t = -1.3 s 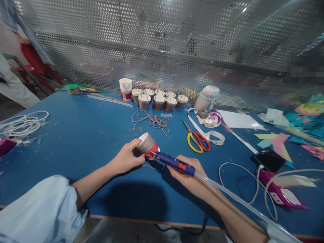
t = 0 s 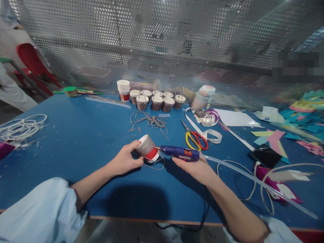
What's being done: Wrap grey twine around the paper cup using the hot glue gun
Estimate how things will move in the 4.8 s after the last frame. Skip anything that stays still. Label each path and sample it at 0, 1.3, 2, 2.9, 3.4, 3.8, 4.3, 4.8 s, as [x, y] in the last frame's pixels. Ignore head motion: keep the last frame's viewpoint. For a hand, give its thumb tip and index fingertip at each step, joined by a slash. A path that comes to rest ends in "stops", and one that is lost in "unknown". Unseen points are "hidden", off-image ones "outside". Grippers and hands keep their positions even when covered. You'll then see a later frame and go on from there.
red paper cup wrapped with grey twine: [149, 149] [143, 144] [141, 145] [143, 147] [144, 148] [147, 151] [147, 149] [148, 153]
dark blue hot glue gun: [180, 153] [187, 140] stops
left hand: [142, 157]/[146, 153] [144, 149]/[142, 146] [145, 152]/[143, 149] [145, 154]/[143, 153] [143, 157]/[142, 156] [144, 156]/[143, 157] [145, 154]/[145, 155] [146, 159]/[146, 159]
right hand: [173, 158]/[181, 165] [184, 143]/[184, 140] [151, 151]/[151, 150] [152, 148]/[152, 153] [153, 149]/[153, 153] [156, 148]/[156, 151] [156, 151]/[156, 150] [158, 151]/[157, 156]

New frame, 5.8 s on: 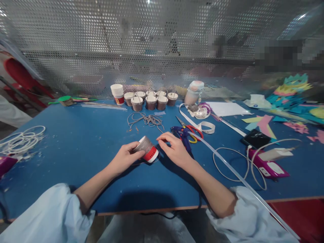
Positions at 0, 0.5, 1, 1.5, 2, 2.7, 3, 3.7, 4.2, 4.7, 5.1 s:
red paper cup wrapped with grey twine: [148, 150] [147, 146] [147, 148] [147, 146] [144, 145] [146, 150] [148, 150] [151, 147] [148, 148] [151, 147] [148, 147]
left hand: [146, 152]/[144, 153] [145, 154]/[145, 153] [145, 155]/[147, 156] [144, 153]/[144, 154] [145, 150]/[143, 145] [147, 155]/[144, 153] [145, 153]/[143, 154] [148, 150]/[150, 151] [146, 150]/[148, 151] [146, 150]/[149, 148] [144, 152]/[146, 148]
right hand: [160, 141]/[157, 143] [155, 146]/[155, 150] [156, 147]/[157, 153] [161, 142]/[159, 145] [153, 148]/[152, 141] [154, 147]/[153, 151] [156, 145]/[155, 148] [158, 147]/[156, 139] [154, 147]/[152, 142] [159, 134]/[155, 139] [156, 140]/[158, 146]

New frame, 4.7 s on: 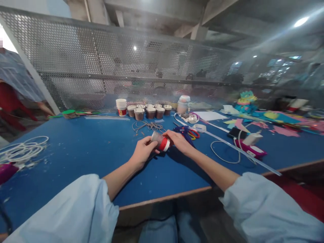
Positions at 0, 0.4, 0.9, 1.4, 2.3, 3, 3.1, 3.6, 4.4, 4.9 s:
red paper cup wrapped with grey twine: [160, 142] [158, 141] [156, 139] [156, 140] [161, 135] [162, 135] [162, 135] [163, 136] [164, 138] [164, 138]
dark blue hot glue gun: [184, 132] [184, 132] [184, 132] [184, 132] [189, 124] [182, 142] [182, 142] [184, 141] [188, 138] [189, 137]
left hand: [159, 142]/[160, 141] [157, 144]/[158, 140] [156, 146]/[157, 139] [158, 137]/[158, 137] [166, 139]/[162, 137] [167, 140]/[165, 137] [166, 140]/[165, 137] [167, 142]/[167, 138] [167, 145]/[167, 141] [167, 145]/[167, 142]
right hand: [166, 129]/[161, 137] [165, 134]/[166, 141] [168, 142]/[169, 144] [180, 155]/[180, 157] [186, 128]/[183, 131] [179, 146]/[181, 148] [179, 146]/[181, 148] [180, 145]/[183, 148] [182, 143]/[186, 146] [183, 142]/[189, 146]

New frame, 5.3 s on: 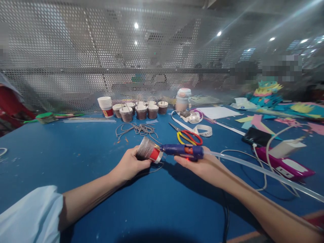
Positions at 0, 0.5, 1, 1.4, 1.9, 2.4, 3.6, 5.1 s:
red paper cup wrapped with grey twine: [150, 151] [150, 149] [146, 145] [148, 146] [147, 148] [149, 149] [152, 154] [151, 151]
dark blue hot glue gun: [183, 151] [186, 136] [182, 138] [178, 140] stops
left hand: [151, 163]/[154, 155] [153, 161]/[155, 153] [151, 153]/[150, 148] [149, 155]/[151, 148] [152, 155]/[154, 150] [154, 157]/[156, 154] [152, 163]/[154, 159] [151, 157]/[155, 155]
right hand: [175, 156]/[177, 160] [180, 139]/[183, 151] [182, 142]/[185, 145] [164, 157]/[165, 156] [155, 149]/[155, 153] [156, 148]/[157, 152] [159, 148]/[160, 151] [160, 150]/[160, 154]

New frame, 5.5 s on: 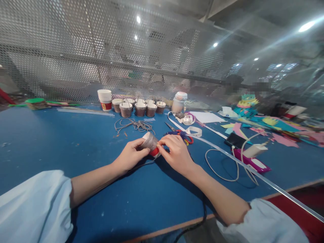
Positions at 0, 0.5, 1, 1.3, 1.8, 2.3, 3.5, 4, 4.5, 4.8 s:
dark blue hot glue gun: [179, 136] [179, 136] [179, 136] [178, 137] [177, 135] [175, 145] [175, 149] [177, 147] [179, 145] [178, 148]
left hand: [150, 150]/[153, 149] [149, 148]/[150, 145] [146, 143]/[147, 142] [147, 146]/[149, 144] [145, 145]/[146, 144] [144, 144]/[146, 144] [143, 146]/[146, 146] stops
right hand: [159, 144]/[159, 148] [169, 140]/[165, 141] [174, 153]/[174, 154] [182, 147]/[185, 144] [172, 140]/[170, 145] [170, 149]/[177, 156] [169, 152]/[176, 157] [171, 151]/[180, 158] [173, 149]/[183, 158] [171, 152]/[181, 159]

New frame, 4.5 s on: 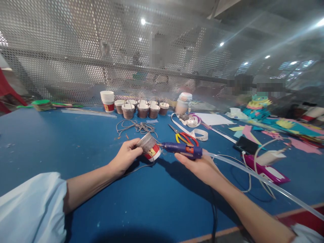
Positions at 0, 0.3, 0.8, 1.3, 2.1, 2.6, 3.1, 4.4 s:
red paper cup wrapped with grey twine: [150, 147] [149, 147] [150, 148] [150, 146] [147, 141] [145, 142] [148, 144] [150, 152]
dark blue hot glue gun: [182, 150] [181, 153] [182, 149] [179, 139] stops
left hand: [142, 152]/[147, 150] [142, 151]/[147, 150] [141, 152]/[146, 151] [142, 151]/[147, 149] [145, 145]/[146, 145] [145, 147]/[147, 146] [145, 150]/[146, 152] [141, 155]/[143, 157]
right hand: [176, 154]/[187, 164] [174, 157]/[184, 166] [176, 154]/[184, 164] [175, 140]/[174, 146] [163, 152]/[162, 152] [155, 144]/[153, 147] [156, 145]/[156, 148] [162, 143]/[161, 148]

